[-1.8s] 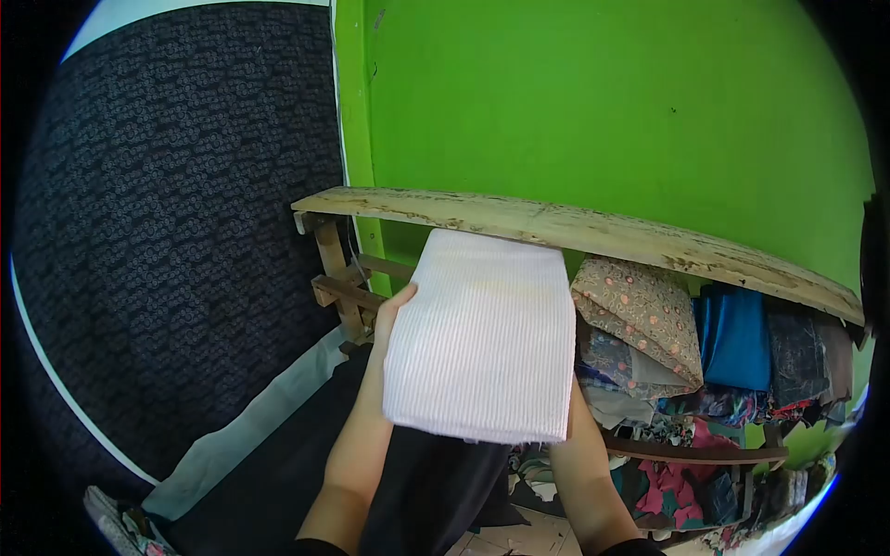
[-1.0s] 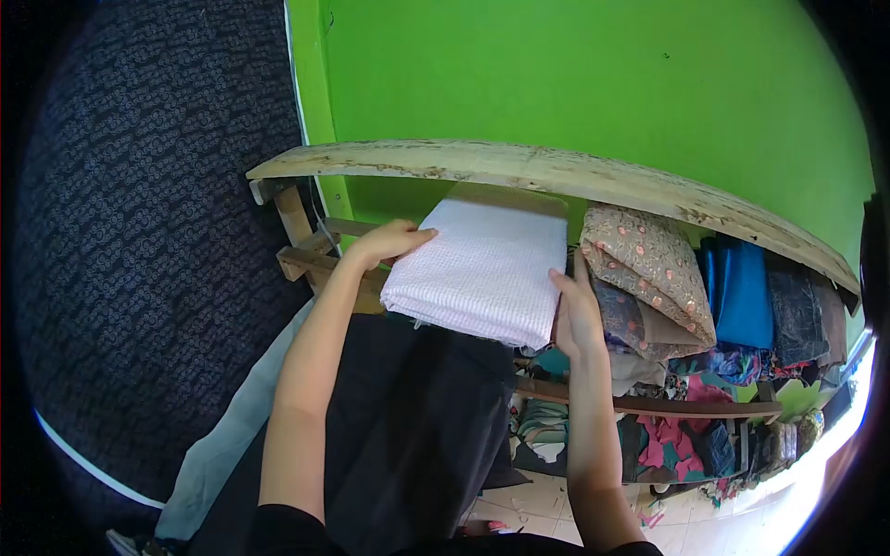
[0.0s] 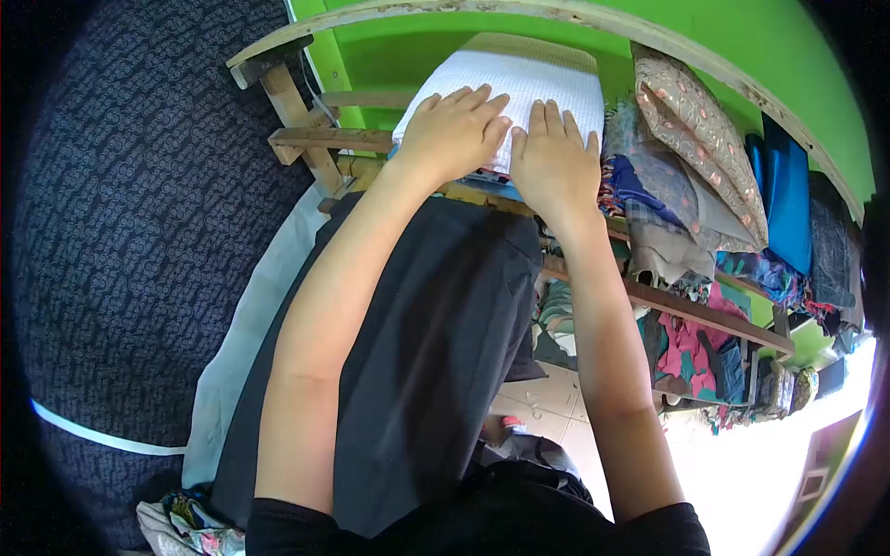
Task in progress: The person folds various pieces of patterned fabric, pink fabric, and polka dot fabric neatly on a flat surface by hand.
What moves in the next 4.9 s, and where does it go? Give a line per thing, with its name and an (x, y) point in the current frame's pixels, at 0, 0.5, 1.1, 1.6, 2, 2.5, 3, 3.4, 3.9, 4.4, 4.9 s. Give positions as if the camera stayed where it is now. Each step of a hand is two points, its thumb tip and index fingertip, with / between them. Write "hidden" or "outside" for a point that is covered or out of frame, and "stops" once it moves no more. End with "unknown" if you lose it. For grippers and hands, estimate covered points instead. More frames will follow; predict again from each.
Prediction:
pink polka dot fabric: hidden outside outside outside outside outside outside outside outside outside (375, 533)
left hand: (502, 122)/(500, 97) (513, 334)/(507, 299) outside outside unknown
right hand: (520, 133)/(542, 106) (540, 342)/(544, 304) outside outside outside unknown

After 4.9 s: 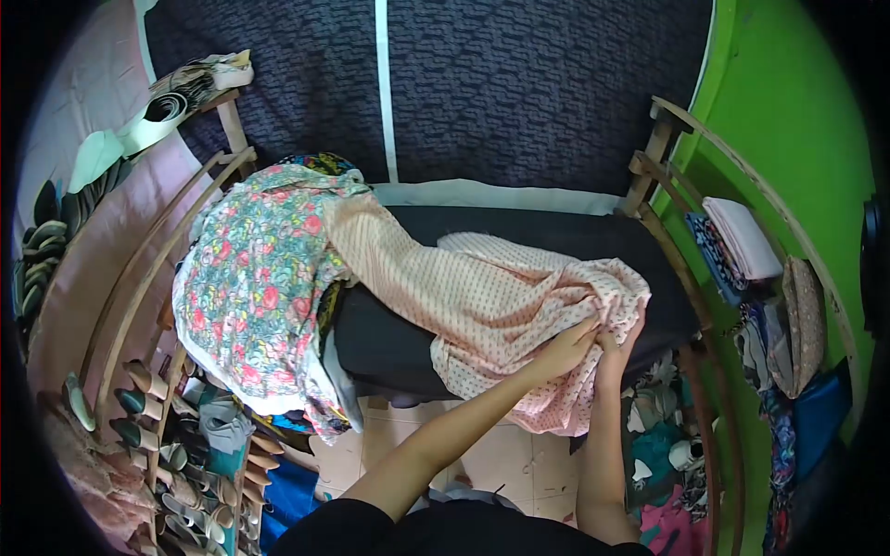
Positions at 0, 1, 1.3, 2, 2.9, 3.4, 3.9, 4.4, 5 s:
pink polka dot fabric: (508, 306) (485, 313) (532, 399) (535, 514) (501, 472) (476, 475) (486, 447) (498, 433) (513, 433)
left hand: (593, 333)/(599, 315) (491, 352)/(484, 330) (566, 447)/(571, 413) (425, 468)/(430, 449) (357, 434)/(350, 414) (515, 456)/(495, 430) (455, 441)/(423, 408) (399, 428)/(395, 423) (322, 395)/(323, 392)
right hand: (602, 335)/(635, 299) (513, 380)/(509, 343) (588, 457)/(578, 431) (626, 536)/(645, 499) (636, 415)/(648, 391) (518, 464)/(520, 439) (559, 430)/(576, 414) (637, 412)/(645, 411) (696, 364)/(693, 348)

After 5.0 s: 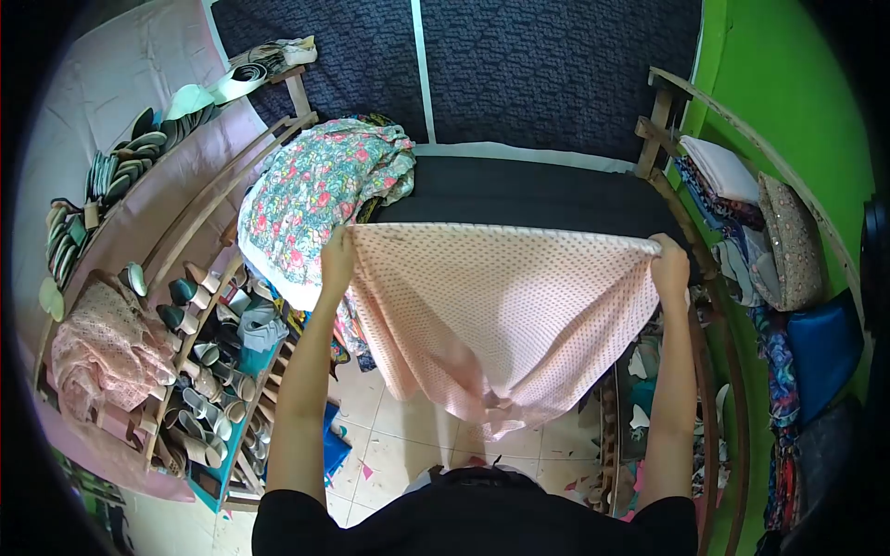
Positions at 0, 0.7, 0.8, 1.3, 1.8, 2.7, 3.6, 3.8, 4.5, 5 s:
pink polka dot fabric: (498, 313) (497, 332) (502, 330) (473, 335) (472, 330) (447, 328) (320, 338) (320, 341) (357, 343) (346, 340)
left hand: (346, 229)/(349, 234) (350, 317)/(341, 324) (366, 326)/(362, 328) (441, 227)/(468, 242) (441, 259)/(439, 245) (348, 280)/(354, 275) (330, 247)/(334, 243) (329, 260)/(330, 258) (311, 251)/(312, 250) (287, 223)/(295, 216)
right hand: (659, 252)/(654, 237) (635, 290)/(642, 297) (627, 298)/(631, 317) (506, 236)/(501, 243) (492, 262)/(480, 248) (540, 282)/(526, 269) (352, 349)/(352, 320) (330, 318)/(351, 293) (371, 358)/(390, 346) (385, 405)/(387, 399)

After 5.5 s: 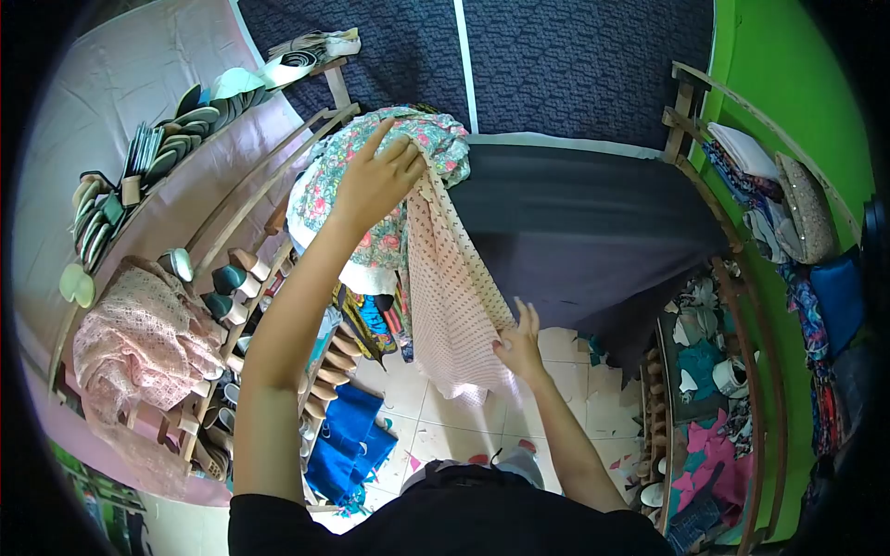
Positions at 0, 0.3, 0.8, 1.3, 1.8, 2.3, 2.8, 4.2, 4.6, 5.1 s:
pink polka dot fabric: (452, 299) (449, 287) (451, 271) (506, 275) (552, 268) (577, 248) (597, 265) (566, 231) (581, 223) (597, 219)
left hand: (406, 167)/(411, 161) (401, 157)/(407, 152) (397, 144)/(399, 139) (375, 194)/(379, 189) (413, 191)/(418, 183) (452, 177)/(456, 173) (487, 223)/(485, 219) (575, 125)/(558, 105) (570, 204)/(577, 169) (553, 219)/(561, 172)
right hand: (499, 342)/(501, 335) (477, 352)/(479, 346) (477, 358)/(475, 347) (609, 243)/(617, 217) (650, 220)/(641, 217) (686, 215)/(683, 215) (701, 216)/(694, 223) (568, 137)/(568, 135) (601, 143)/(601, 141) (627, 138)/(622, 140)

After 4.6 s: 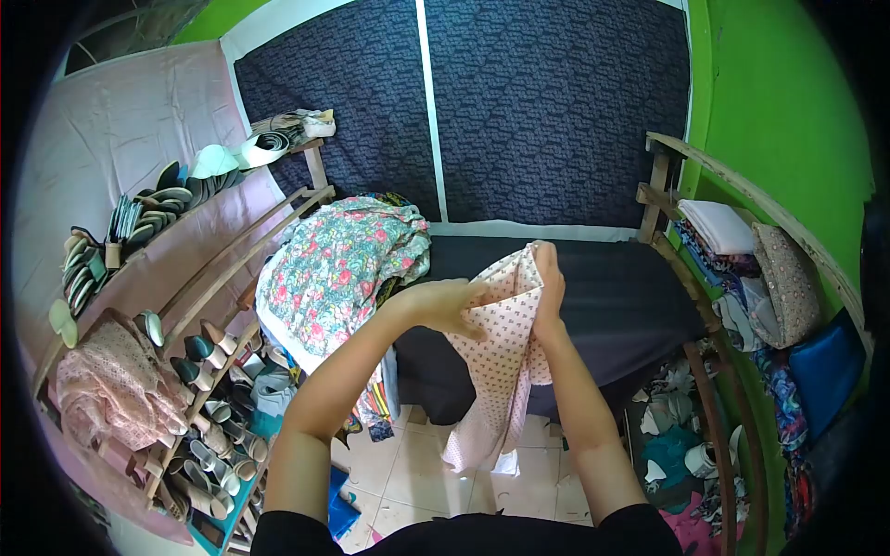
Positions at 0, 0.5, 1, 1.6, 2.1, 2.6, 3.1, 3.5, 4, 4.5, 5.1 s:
pink polka dot fabric: (501, 347) (517, 344) (538, 362) (522, 374) (493, 374) (492, 378) (483, 376) (478, 388) (512, 369) (520, 360) (535, 297)
left hand: (484, 331)/(500, 290) (466, 346)/(482, 294) (477, 357)/(484, 330) (526, 295)/(521, 272) (510, 291)/(505, 286) (506, 318)/(493, 315) (511, 312)/(512, 295) (499, 300)/(490, 279) (477, 345)/(479, 334) (484, 284)/(479, 246) (487, 224)/(486, 197)
right hand: (533, 257)/(534, 253) (559, 252)/(556, 252) (573, 267)/(571, 262) (532, 282)/(527, 281) (533, 348)/(535, 327) (581, 302)/(574, 296) (498, 271)/(484, 253) (495, 309)/(501, 300) (550, 290)/(554, 279) (589, 286)/(577, 274) (580, 228)/(570, 225)

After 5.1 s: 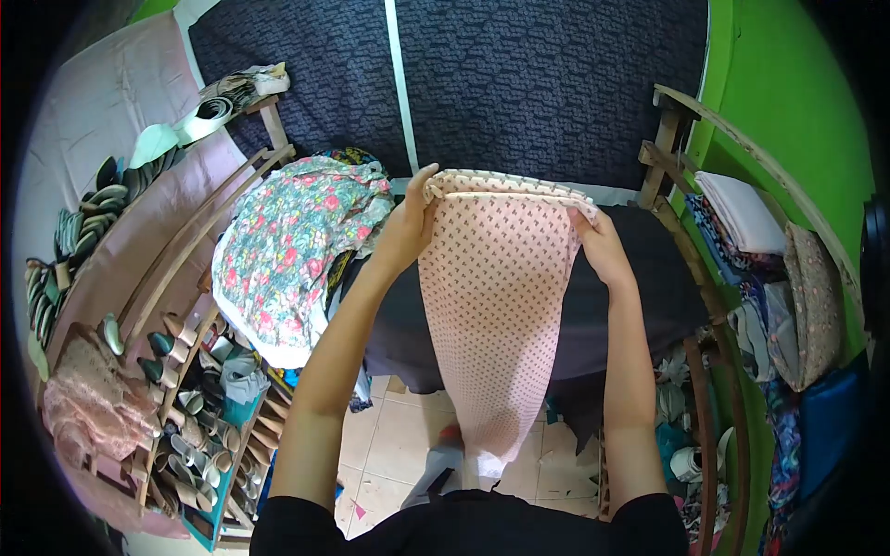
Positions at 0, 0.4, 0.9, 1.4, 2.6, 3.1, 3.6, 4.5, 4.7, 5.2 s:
pink polka dot fabric: (498, 309) (496, 199) (499, 245) (501, 245) (508, 273) (504, 274) (506, 284) (410, 461) (380, 524) (434, 515)
left hand: (436, 201)/(431, 164) (455, 110)/(447, 83) (471, 182)/(462, 172) (470, 272)/(463, 253) (456, 303)/(448, 309) (463, 319)/(462, 320) (489, 343)/(479, 340) (346, 470)/(349, 460) (303, 488)/(305, 482) (364, 464)/(364, 441)
right hand: (570, 207)/(556, 201) (540, 114)/(538, 115) (530, 185)/(536, 179) (563, 256)/(571, 246) (554, 301)/(550, 304) (539, 322)/(532, 318) (539, 333)/(535, 328) (476, 499)/(474, 483) (452, 531)/(449, 515) (505, 478)/(502, 459)

